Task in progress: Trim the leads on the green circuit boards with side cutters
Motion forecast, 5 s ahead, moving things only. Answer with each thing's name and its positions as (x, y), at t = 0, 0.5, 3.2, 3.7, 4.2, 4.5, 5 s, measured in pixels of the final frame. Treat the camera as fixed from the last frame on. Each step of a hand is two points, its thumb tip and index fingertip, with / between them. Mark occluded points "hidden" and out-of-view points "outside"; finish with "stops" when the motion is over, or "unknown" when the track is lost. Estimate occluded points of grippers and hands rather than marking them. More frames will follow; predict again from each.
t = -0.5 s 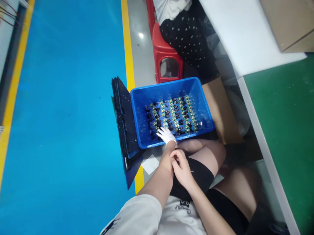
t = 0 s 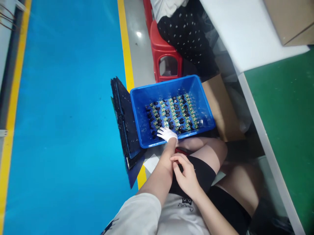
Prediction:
right hand: (176, 163)/(170, 163) (179, 170)/(170, 156) (187, 112)/(188, 111) (187, 113)/(189, 111) (187, 112)/(189, 111) (188, 112)/(190, 112) (190, 111)/(192, 110)

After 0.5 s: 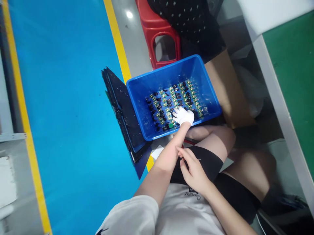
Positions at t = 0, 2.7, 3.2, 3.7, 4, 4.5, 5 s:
left hand: (189, 111)/(183, 108) (156, 113)/(153, 114) (154, 115)/(151, 116) (154, 115)/(151, 116) stops
right hand: (183, 161)/(173, 148) (190, 99)/(191, 98) (190, 101)/(192, 99) (190, 100)/(192, 99) (191, 100)/(193, 99) (193, 98)/(195, 97) (193, 97)/(194, 95)

